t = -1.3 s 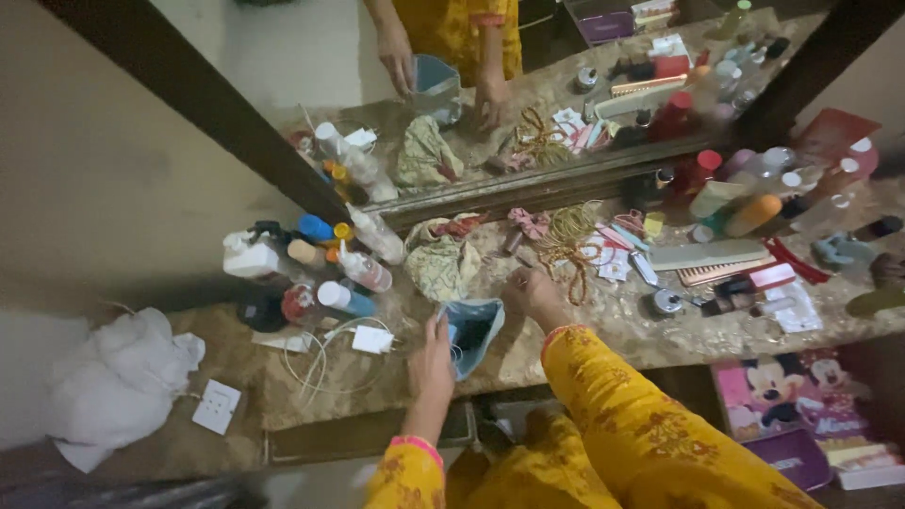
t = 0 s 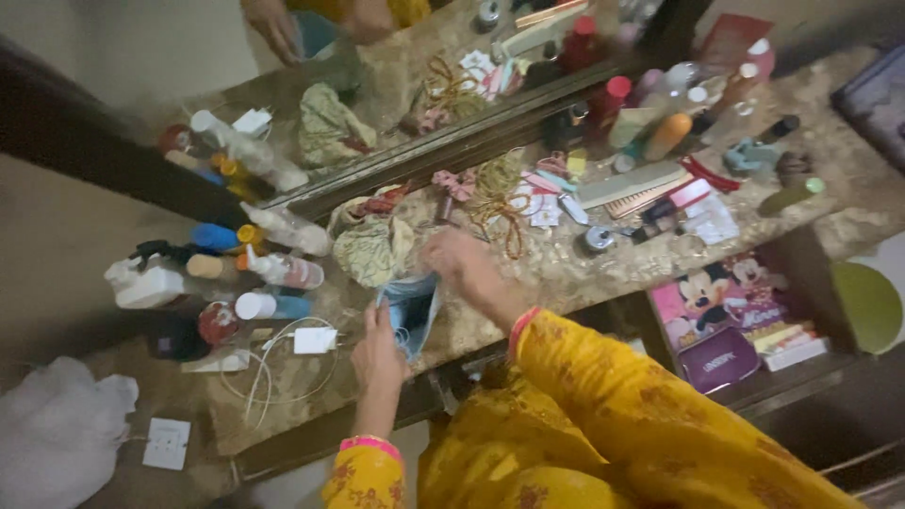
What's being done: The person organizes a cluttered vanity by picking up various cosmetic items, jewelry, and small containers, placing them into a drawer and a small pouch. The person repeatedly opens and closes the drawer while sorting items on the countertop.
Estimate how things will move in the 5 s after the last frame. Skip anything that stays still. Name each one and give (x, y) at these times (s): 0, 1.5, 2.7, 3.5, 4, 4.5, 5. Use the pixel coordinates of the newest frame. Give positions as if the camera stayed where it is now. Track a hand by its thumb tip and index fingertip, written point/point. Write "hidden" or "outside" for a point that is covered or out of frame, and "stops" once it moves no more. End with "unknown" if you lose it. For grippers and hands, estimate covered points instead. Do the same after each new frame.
light blue zip pouch: (410, 312) (668, 330) (888, 362) (880, 323) outside (896, 334) (892, 335)
left hand: (393, 350)/(383, 300) (625, 321)/(654, 309) outside (865, 323)/(860, 298) (878, 328)/(889, 307) (866, 329)/(874, 306) (867, 329)/(881, 306)
right hand: (434, 267)/(434, 255) (711, 330)/(699, 316) (853, 358)/(868, 321) outside outside outside/(902, 274) outside/(901, 278)

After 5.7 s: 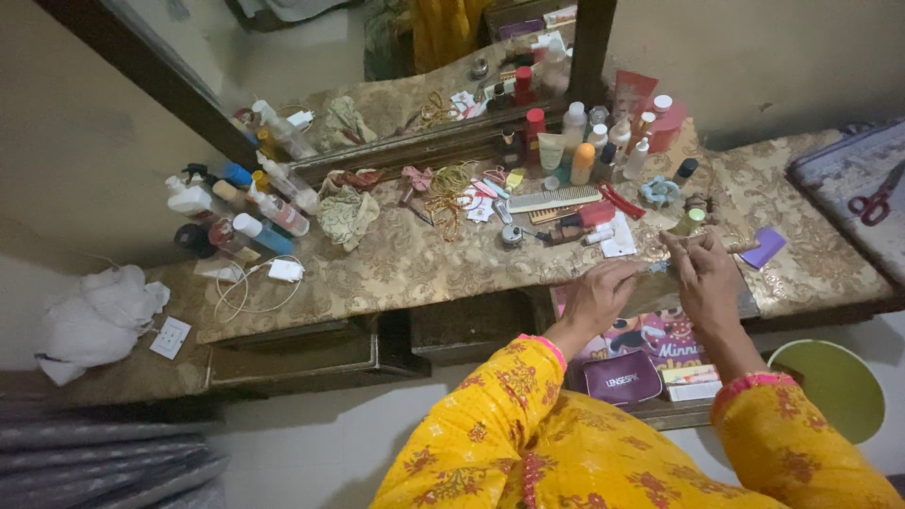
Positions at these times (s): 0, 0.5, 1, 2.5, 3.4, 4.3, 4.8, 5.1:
light blue zip pouch: (655, 288) (663, 292) (672, 288) (674, 304) (666, 321) stops
purple lens case: (622, 379) (622, 379) (622, 379) (622, 379) (609, 357) (699, 282) (676, 285) (676, 285)
left hand: (635, 280)/(643, 264) (643, 283)/(653, 269) (619, 259)/(618, 252) (609, 340)/(598, 339) (611, 343)/(604, 345) (620, 350)/(604, 331) (574, 273)/(549, 233) (497, 277)/(467, 239)
right hand: (668, 244)/(668, 244) (688, 256)/(684, 257) (778, 289)/(768, 277) (663, 313)/(660, 314) (639, 360)/(651, 344) (692, 312)/(730, 311) (645, 287)/(672, 246) (604, 282)/(638, 245)

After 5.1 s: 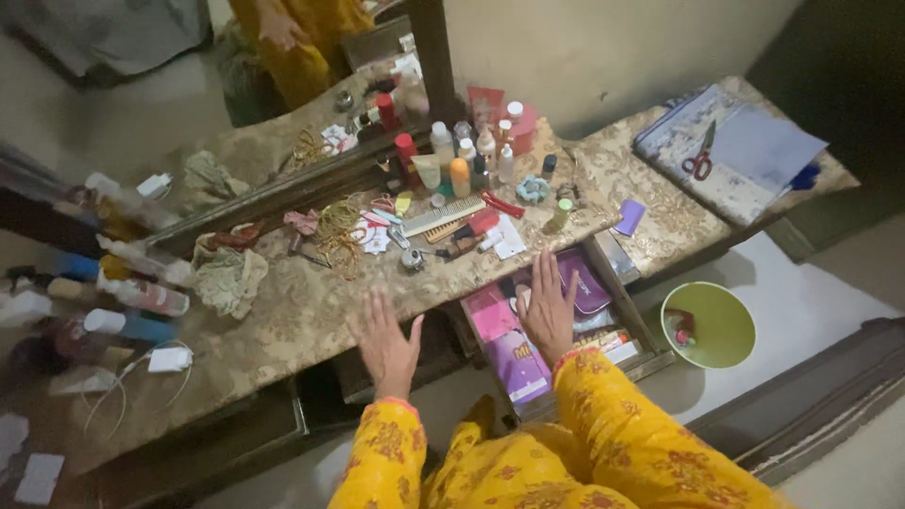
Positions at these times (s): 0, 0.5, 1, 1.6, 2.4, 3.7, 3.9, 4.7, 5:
red bottle with black cap: (478, 223) (478, 223) (492, 227) (529, 236) (682, 317) stops
small brown makeup bottle: (461, 246) (461, 246) (461, 246) (461, 246) (461, 246) (461, 246) (461, 246) (469, 239) (523, 297)
left hand: (420, 314)/(381, 286) (395, 304)/(370, 269) (440, 274)/(422, 239) (491, 230)/(485, 207) (615, 286)/(614, 252) (420, 269)/(398, 233) (414, 268)/(395, 233) (428, 248)/(420, 230) (443, 250)/(437, 230)
right hand: (519, 292)/(538, 252) (475, 291)/(480, 260) (484, 226)/(480, 203) (522, 223)/(539, 210) (674, 313)/(704, 316) (516, 277)/(550, 252) (521, 252)/(542, 224) (466, 239)/(478, 224) (505, 290)/(523, 283)

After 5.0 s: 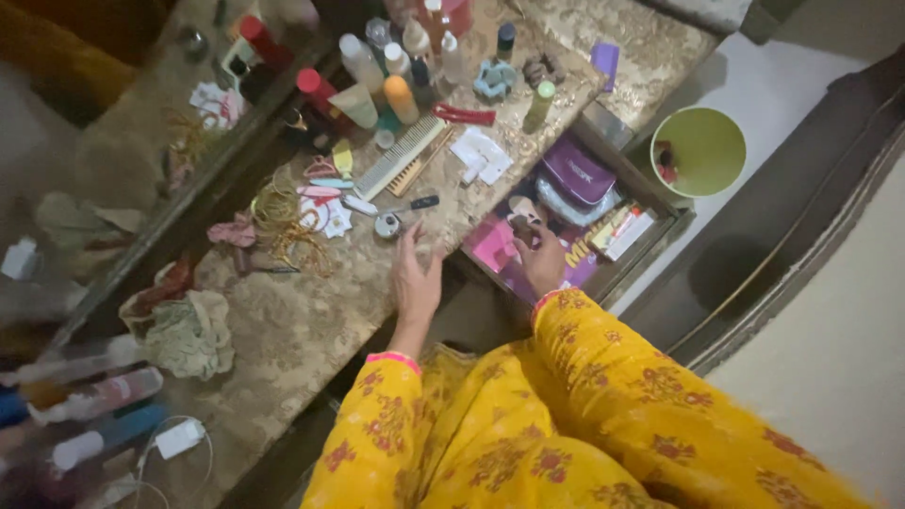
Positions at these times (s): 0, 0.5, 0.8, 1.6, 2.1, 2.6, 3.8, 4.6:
small brown makeup bottle: (525, 232) (513, 250) (533, 287) (535, 290) (537, 292) (537, 292) (537, 292) hidden
small round silver jar: (387, 225) (387, 225) (387, 225) (387, 225) (422, 229) (567, 281) (564, 288) (564, 288)
thin black-handled makeup tool: (421, 204) (421, 204) (421, 204) (421, 204) (421, 204) (432, 202) (577, 224) hidden
left hand: (438, 243)/(418, 221) (405, 291)/(389, 277) (421, 284)/(406, 271) (406, 301)/(374, 282) (402, 271)/(392, 237) (428, 217)/(423, 194) (523, 226)/(517, 206) (443, 252)/(407, 213)
right hand: (511, 240)/(527, 224) (505, 245)/(519, 250) (530, 289)/(538, 282) (404, 251)/(405, 216) (425, 244)/(427, 218) (564, 288)/(564, 269) (585, 234)/(584, 228) (495, 252)/(506, 211)

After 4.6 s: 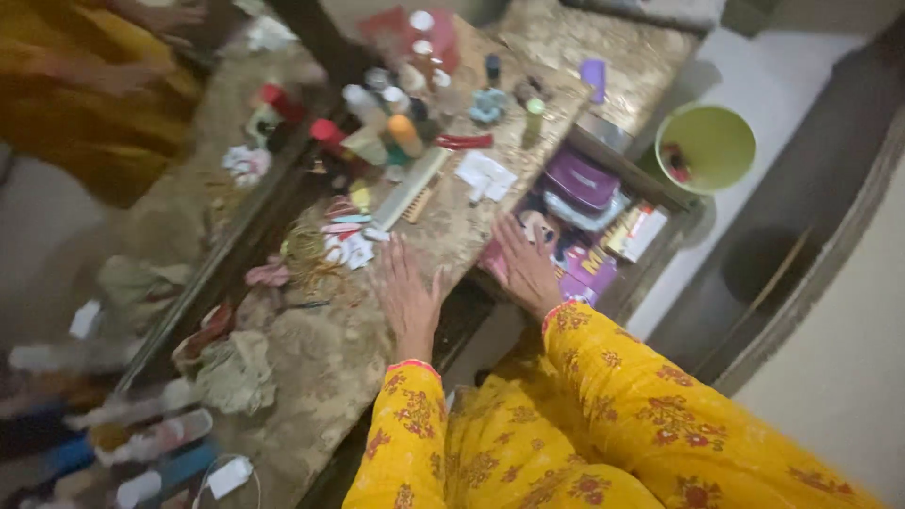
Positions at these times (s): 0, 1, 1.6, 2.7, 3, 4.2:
silver nail clipper: (376, 235) (377, 247) (396, 262) (399, 278) (429, 273) hidden
red and white sachet: (346, 247) (346, 247) (346, 247) (347, 252) (336, 247) (544, 220)
left hand: (440, 269)/(401, 234) (315, 336)/(264, 328) (307, 319)/(264, 307) (377, 269)/(359, 257) (357, 260)/(348, 260) (523, 234)/(519, 234)
right hand: (492, 263)/(498, 222) (381, 257)/(384, 247) (397, 275)/(406, 267) (400, 289)/(411, 276) (428, 284)/(435, 272) (554, 236)/(545, 229)

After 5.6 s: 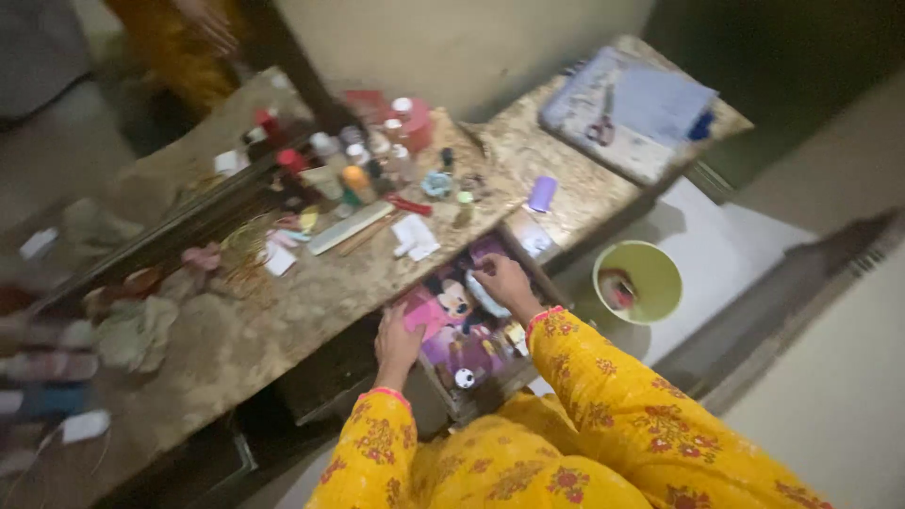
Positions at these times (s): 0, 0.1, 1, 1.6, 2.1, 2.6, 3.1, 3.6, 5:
clear packet with white card: (416, 236) (416, 236) (414, 227) (370, 264) (270, 276) (268, 309) (224, 275) (235, 329) (221, 345)
small white tube: (403, 247) (403, 247) (377, 249) (365, 252) (354, 256) stops
left hand: (426, 325)/(406, 302) (399, 350)/(378, 334) (309, 398)/(301, 390) (319, 354)/(314, 340) (259, 313)/(239, 279) (252, 316)/(248, 300) (210, 294)/(213, 286) (214, 327)/(215, 323) (226, 360)/(194, 326)
right hand: (477, 274)/(483, 264) (446, 274)/(455, 262) (378, 248)/(390, 237) (368, 273)/(387, 266) (266, 303)/(270, 293) (255, 299)/(258, 302) (206, 279)/(211, 280) (219, 326)/(234, 316) (201, 341)/(206, 327)

